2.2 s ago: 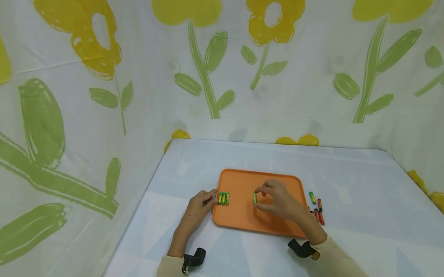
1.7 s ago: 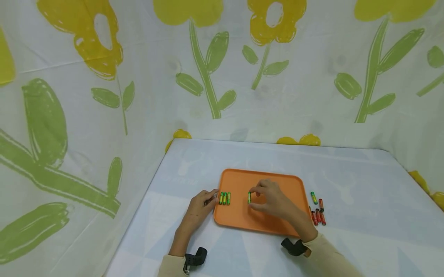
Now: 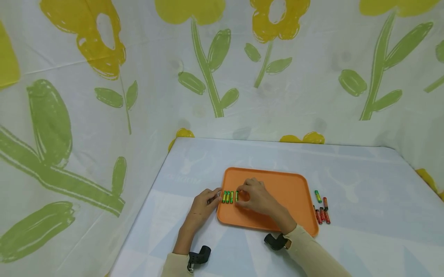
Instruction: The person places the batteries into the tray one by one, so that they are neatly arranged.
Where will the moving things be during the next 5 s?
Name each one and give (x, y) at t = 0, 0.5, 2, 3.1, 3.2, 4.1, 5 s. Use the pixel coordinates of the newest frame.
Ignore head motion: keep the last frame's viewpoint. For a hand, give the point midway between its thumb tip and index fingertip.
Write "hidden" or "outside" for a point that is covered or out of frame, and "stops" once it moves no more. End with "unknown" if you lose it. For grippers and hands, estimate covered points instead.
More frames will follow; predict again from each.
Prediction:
green and yellow battery: (318, 196) (318, 196) hidden (318, 195) (319, 195) (303, 199) (285, 202)
right hand: (234, 200) (233, 200) (294, 195) (316, 198) (317, 199) (302, 204) (284, 207)

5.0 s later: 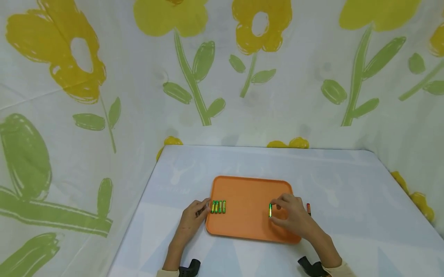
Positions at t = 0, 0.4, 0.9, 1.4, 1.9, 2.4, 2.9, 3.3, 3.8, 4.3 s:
green and yellow battery: (271, 210) (263, 209) (253, 211) (243, 211) (235, 209) (230, 207) stops
right hand: (270, 215) (261, 214) (251, 216) (242, 214) (232, 211) (228, 210) (226, 209) (230, 207) (255, 208) (279, 212)

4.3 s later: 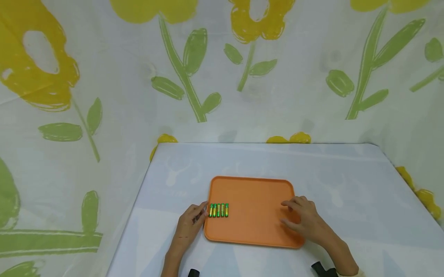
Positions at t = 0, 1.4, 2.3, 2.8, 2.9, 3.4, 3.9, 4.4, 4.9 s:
red and black battery: hidden (302, 219) (301, 216) (291, 216) (289, 216) (279, 214) (270, 214) (263, 213) (258, 213)
right hand: (281, 216) (300, 222) (300, 220) (290, 220) (288, 220) (278, 218) (269, 217) (263, 217) (256, 217)

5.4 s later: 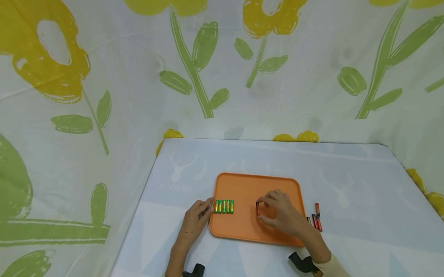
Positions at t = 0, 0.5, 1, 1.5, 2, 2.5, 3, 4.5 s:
red and black battery: (258, 209) (253, 209) (247, 209) (243, 207) (239, 207) stops
right hand: (256, 213) (251, 213) (246, 212) (241, 210) (237, 209) (235, 209) (235, 209) (293, 215)

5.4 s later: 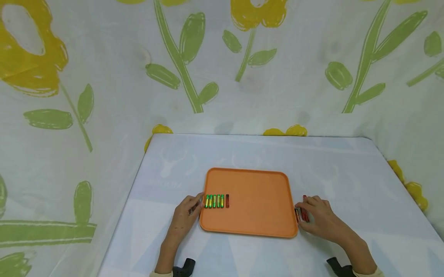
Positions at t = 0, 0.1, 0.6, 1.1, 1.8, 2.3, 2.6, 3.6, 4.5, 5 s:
red and black battery: (298, 215) (298, 216) (298, 211) (287, 208) (267, 204) (257, 202) (251, 200) (237, 200) (232, 201) (233, 200)
right hand: (296, 217) (296, 217) (297, 214) (285, 212) (266, 208) (256, 204) (249, 204) (235, 204) stops

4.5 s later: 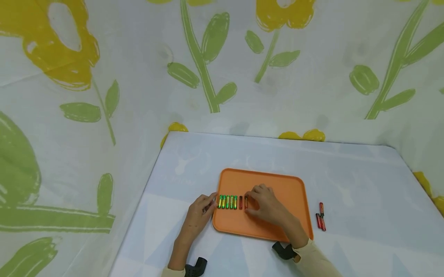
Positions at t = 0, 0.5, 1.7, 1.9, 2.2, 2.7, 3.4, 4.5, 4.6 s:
red and black battery: (318, 221) (318, 221) (318, 221) (318, 221) (318, 221) (320, 219) (314, 215) (284, 207) (281, 207)
right hand: (243, 205) (247, 205) (304, 213) (308, 215) (314, 218) (319, 222) (312, 219) (283, 211) (280, 210)

